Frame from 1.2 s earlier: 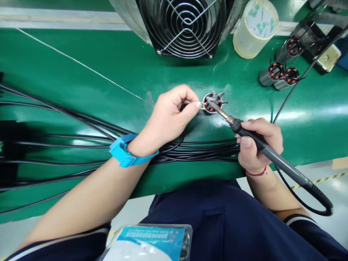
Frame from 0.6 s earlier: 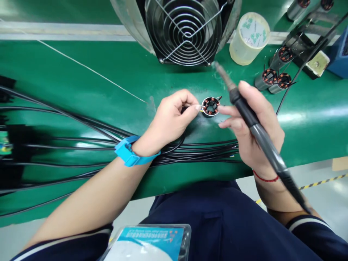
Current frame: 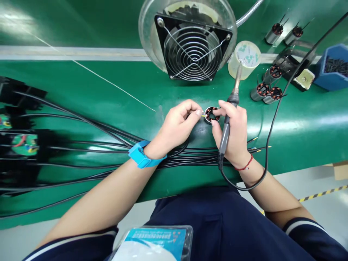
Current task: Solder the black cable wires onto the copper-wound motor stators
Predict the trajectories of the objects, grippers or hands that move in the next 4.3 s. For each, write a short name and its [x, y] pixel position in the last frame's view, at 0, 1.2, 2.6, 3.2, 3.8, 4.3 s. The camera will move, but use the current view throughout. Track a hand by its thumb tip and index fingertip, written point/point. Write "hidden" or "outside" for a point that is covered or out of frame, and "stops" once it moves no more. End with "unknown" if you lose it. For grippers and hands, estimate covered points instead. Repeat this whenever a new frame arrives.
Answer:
soldering iron: [227, 123] [226, 121] [270, 144] [261, 159] [259, 155] [251, 127]
black cable with stripped wires: [183, 147] [181, 151] [203, 117] stops
left hand: [199, 112]/[200, 116] [206, 117]/[201, 119] [209, 118]/[212, 120] [207, 116]/[210, 119] stops
right hand: [213, 120]/[213, 102] [210, 120]/[214, 101] [247, 133]/[253, 115] [238, 149]/[240, 140] [240, 147]/[242, 137] [234, 113]/[233, 95]

